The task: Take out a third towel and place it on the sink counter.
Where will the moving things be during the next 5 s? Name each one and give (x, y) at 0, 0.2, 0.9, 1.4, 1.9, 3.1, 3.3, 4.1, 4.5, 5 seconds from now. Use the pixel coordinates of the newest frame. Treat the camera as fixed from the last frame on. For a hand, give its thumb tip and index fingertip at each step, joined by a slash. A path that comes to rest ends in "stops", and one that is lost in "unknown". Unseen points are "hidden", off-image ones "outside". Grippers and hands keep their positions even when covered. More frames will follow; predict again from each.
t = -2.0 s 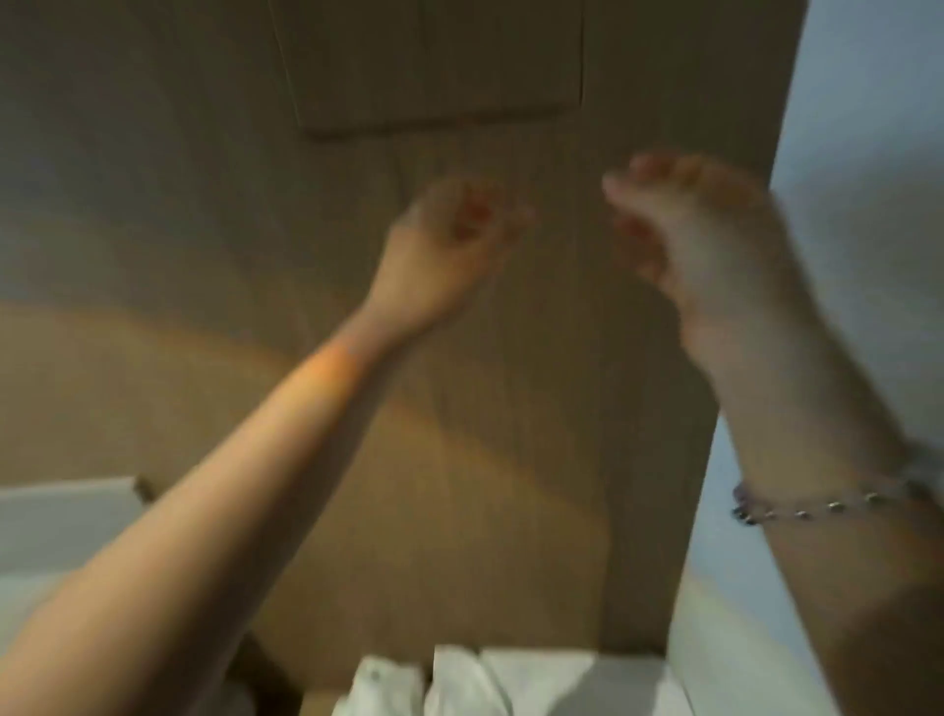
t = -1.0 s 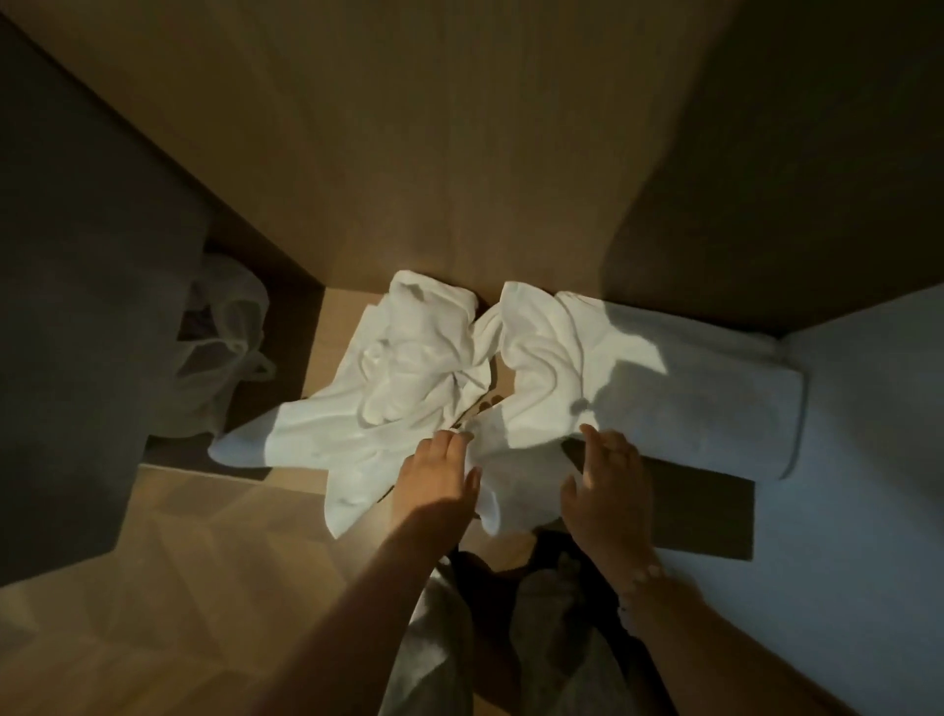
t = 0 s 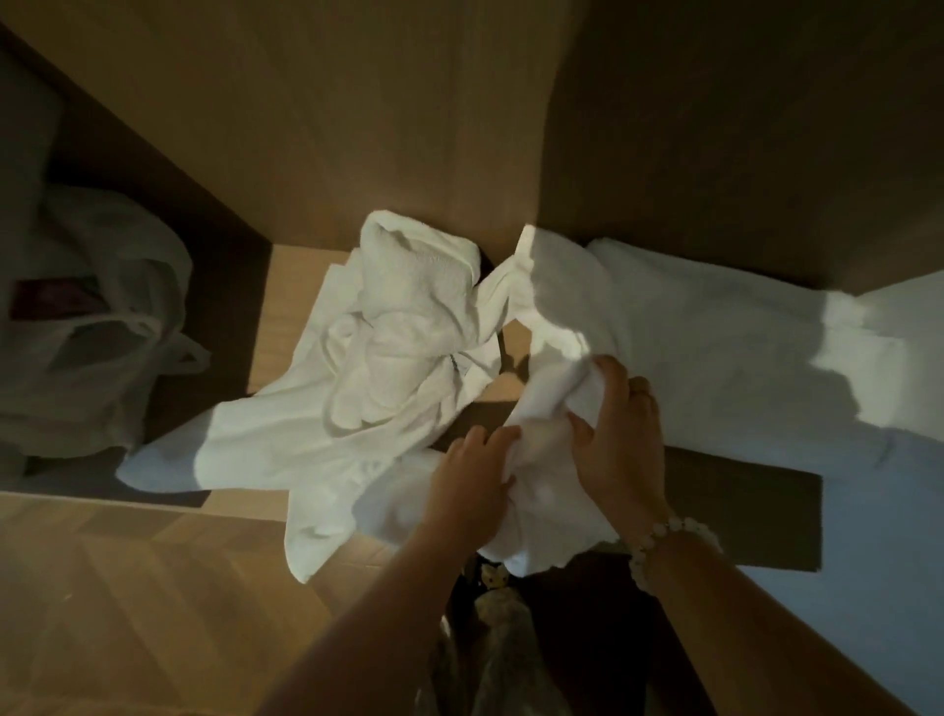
white towel: (549, 421) (564, 395) hidden hidden hidden hidden hidden hidden hidden hidden
left hand: (507, 465)/(516, 414) (505, 456)/(524, 389) unknown
right hand: (566, 404)/(597, 348) (605, 406)/(636, 337) unknown

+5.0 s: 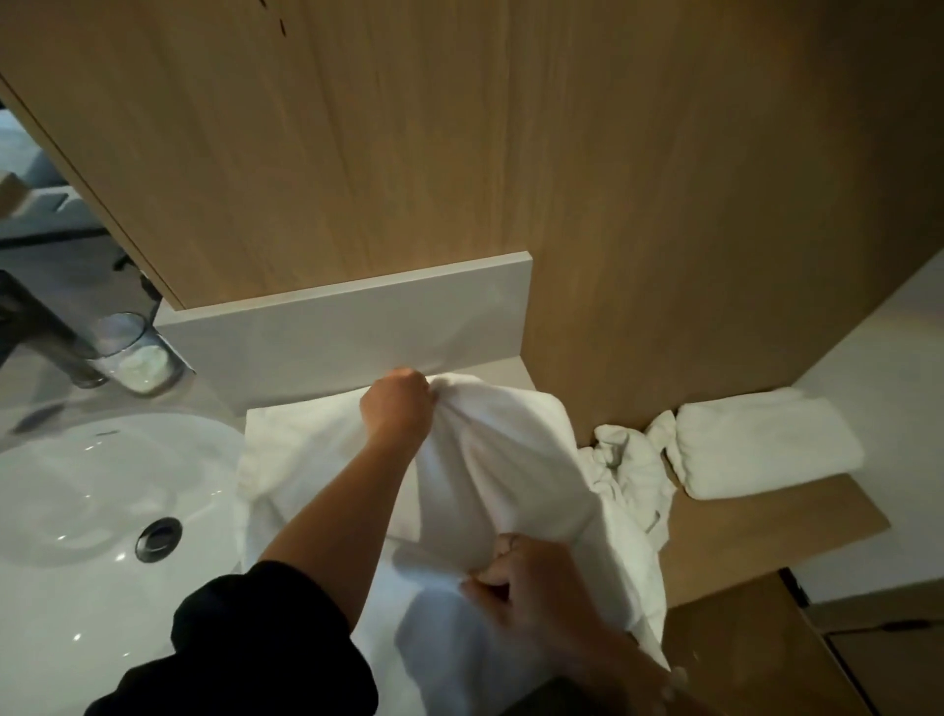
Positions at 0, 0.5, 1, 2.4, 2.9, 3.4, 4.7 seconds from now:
white towel: (457, 531) (468, 532) (467, 535) (468, 515) (486, 532) (506, 530) (456, 530)
left hand: (429, 383)/(416, 390) (446, 396)/(423, 414) (450, 422)/(426, 397) (524, 361)/(526, 368) (532, 382)/(524, 378) (540, 349)/(539, 366) (283, 442)/(283, 450)
right hand: (458, 582)/(490, 602) (547, 384)/(530, 395) (497, 413)/(505, 428) (533, 424)/(543, 402) (578, 497)/(587, 501) (607, 562)/(618, 564) (290, 624)/(313, 601)

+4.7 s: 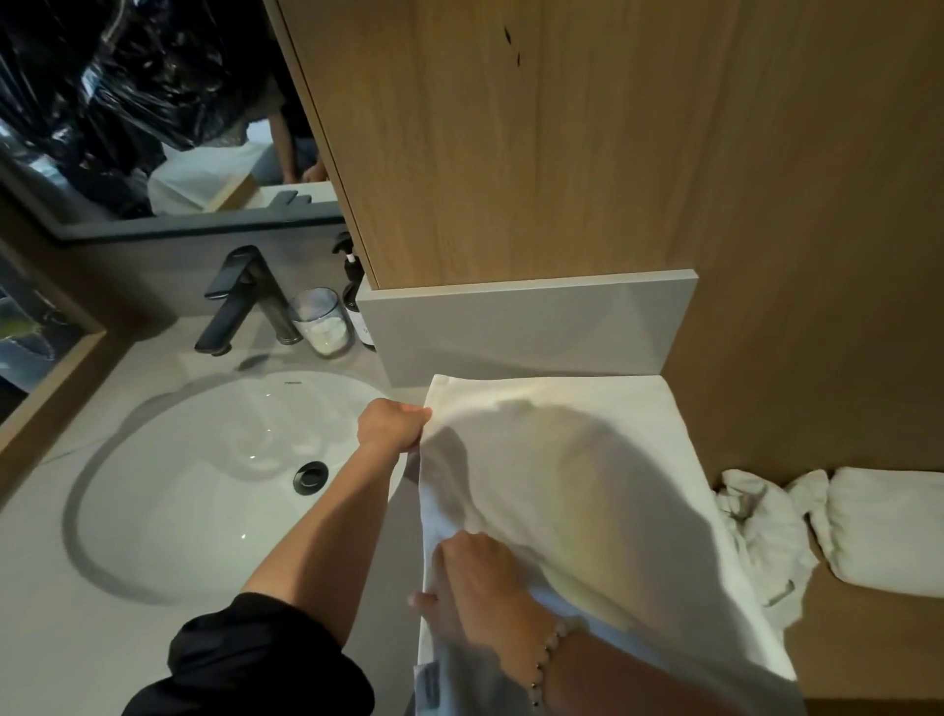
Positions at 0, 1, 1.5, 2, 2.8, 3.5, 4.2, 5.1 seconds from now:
white towel: (575, 531) (543, 548) (469, 559) (438, 544) (552, 565) (556, 553) (530, 524) (544, 517)
left hand: (428, 416)/(428, 422) (385, 410)/(385, 411) (331, 387)/(340, 393) (264, 376)/(268, 379) (538, 414)/(546, 410) (558, 419)/(527, 386) (477, 324)/(483, 336) (527, 368)/(523, 375)
right hand: (423, 572)/(441, 558) (382, 524)/(392, 557) (301, 532)/(304, 580) (219, 516)/(227, 551) (587, 589)/(589, 634) (631, 508)/(617, 491) (545, 491)/(548, 497) (615, 438)/(613, 435)

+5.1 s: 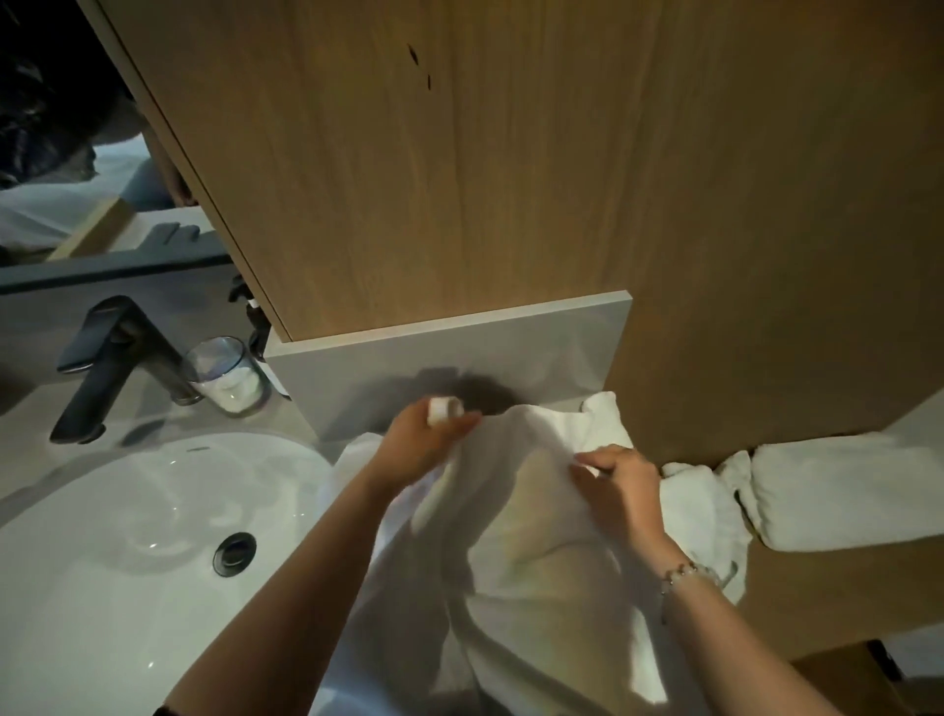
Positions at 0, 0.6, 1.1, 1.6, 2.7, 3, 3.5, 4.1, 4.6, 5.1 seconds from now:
white towel: (509, 568) (497, 562) (504, 568) (499, 570) (501, 574) (500, 568) (491, 552) (514, 411) (609, 287) (648, 284)
left hand: (472, 409)/(468, 416) (434, 439)/(456, 407) (491, 424)/(476, 434) (518, 412)/(476, 420) (501, 405)/(495, 406) (473, 388)/(491, 393) (498, 396)/(466, 421) (465, 254)/(450, 281) (407, 269)/(384, 287) (298, 269)/(220, 294)
right hand: (569, 467)/(567, 463) (558, 441)/(567, 419) (527, 444)/(540, 452) (494, 406)/(494, 417) (505, 398)/(477, 413) (511, 398)/(480, 403) (531, 366)/(506, 385) (657, 88)/(611, 158) outside outside

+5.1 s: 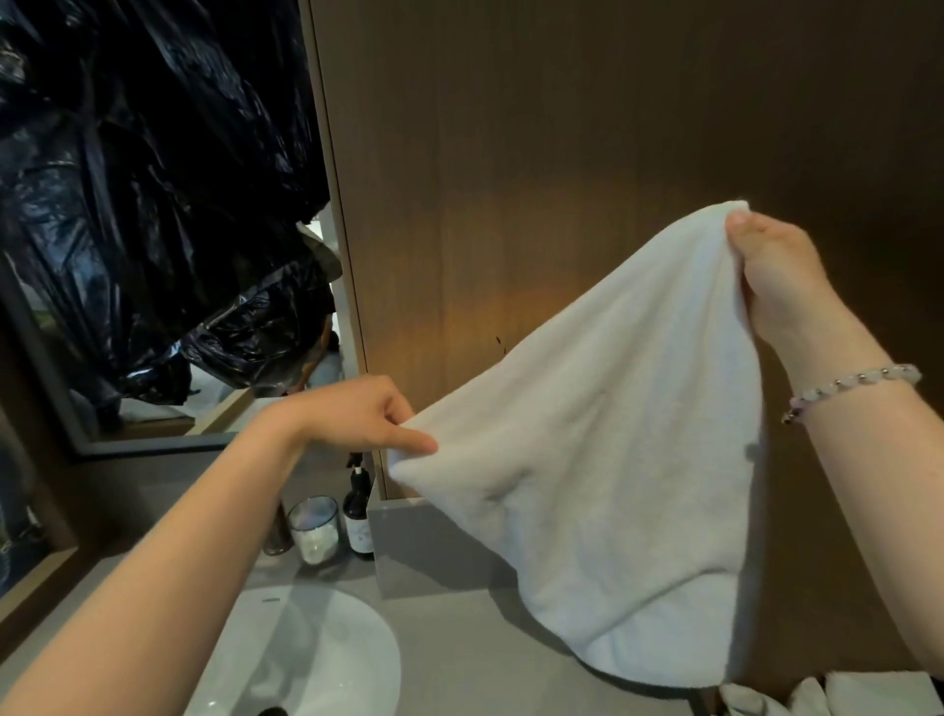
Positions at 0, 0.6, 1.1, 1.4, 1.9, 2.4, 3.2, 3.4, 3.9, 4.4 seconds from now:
white towel: (627, 465) (528, 418) (500, 462) (530, 489) (512, 430) (529, 505) outside outside outside outside
left hand: (442, 446)/(393, 458) (379, 244)/(361, 243) (389, 291)/(384, 286) (375, 319)/(364, 316) (355, 288)/(345, 286) (348, 356)/(341, 352) (364, 526)/(358, 523) (390, 580)/(372, 590) (406, 607)/(404, 599) (386, 591)/(386, 626)
right hand: (724, 209)/(704, 212) (766, 230)/(745, 245) (701, 282)/(679, 302) (690, 264)/(675, 292) (702, 268)/(694, 292) (714, 310)/(700, 312) (733, 490)/(730, 536) (673, 555)/(674, 570) (646, 584)/(648, 588) (635, 581)/(635, 588)

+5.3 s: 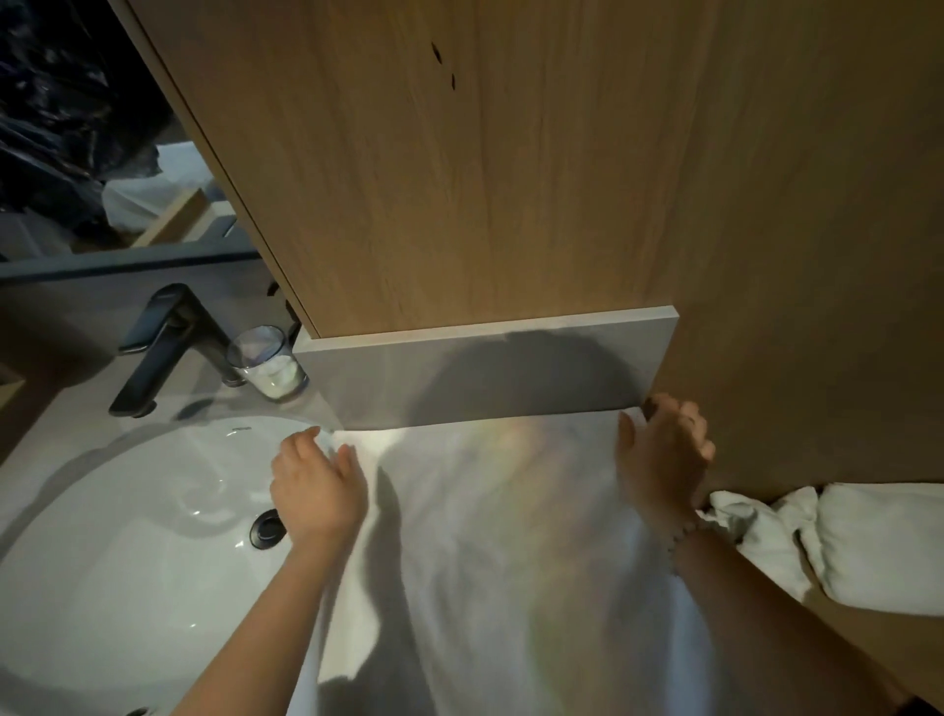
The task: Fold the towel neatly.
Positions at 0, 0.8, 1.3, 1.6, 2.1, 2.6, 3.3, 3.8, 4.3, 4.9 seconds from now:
white towel: (509, 568) (509, 568) (509, 568) (509, 568) (509, 568) (509, 568) (509, 568) (489, 597) (492, 603) (501, 597)
left hand: (341, 448)/(315, 439) (429, 490)/(403, 444) (466, 607)/(441, 531) (422, 606)/(391, 534) outside/(455, 628) outside/(459, 678) outside/(377, 697) outside outside outside
right hand: (632, 417)/(651, 410) (557, 486)/(577, 427) (494, 587)/(501, 571) (604, 606)/(610, 508) outside/(524, 673) outside/(549, 664) outside/(735, 649) outside outside outside

